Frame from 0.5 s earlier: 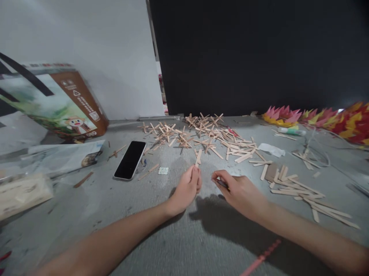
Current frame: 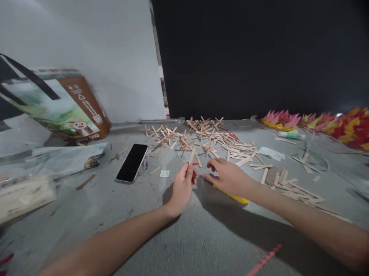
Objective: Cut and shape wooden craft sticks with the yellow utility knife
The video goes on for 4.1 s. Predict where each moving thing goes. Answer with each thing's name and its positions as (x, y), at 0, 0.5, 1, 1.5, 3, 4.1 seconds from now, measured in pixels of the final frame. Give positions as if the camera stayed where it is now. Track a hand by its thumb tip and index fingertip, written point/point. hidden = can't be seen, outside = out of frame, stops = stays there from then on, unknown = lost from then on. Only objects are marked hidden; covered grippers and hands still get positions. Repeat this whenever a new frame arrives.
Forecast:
wooden craft stick: (191, 160) (187, 161) (190, 160) (192, 160) (201, 167) (199, 167)
thin wooden craft stick: (198, 159) (198, 164) (198, 169) (200, 168) (202, 174) (200, 173)
left hand: (193, 163)/(197, 165) (194, 165)/(190, 160) (195, 168)/(189, 156) (196, 168)/(191, 156) (201, 174)/(202, 162) (198, 176)/(201, 163)

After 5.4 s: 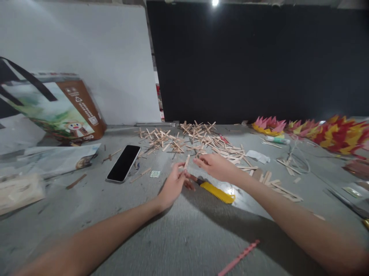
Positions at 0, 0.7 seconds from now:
wooden craft stick: (186, 164) (187, 172)
right hand: (195, 160)/(203, 171) (227, 164)/(226, 166)

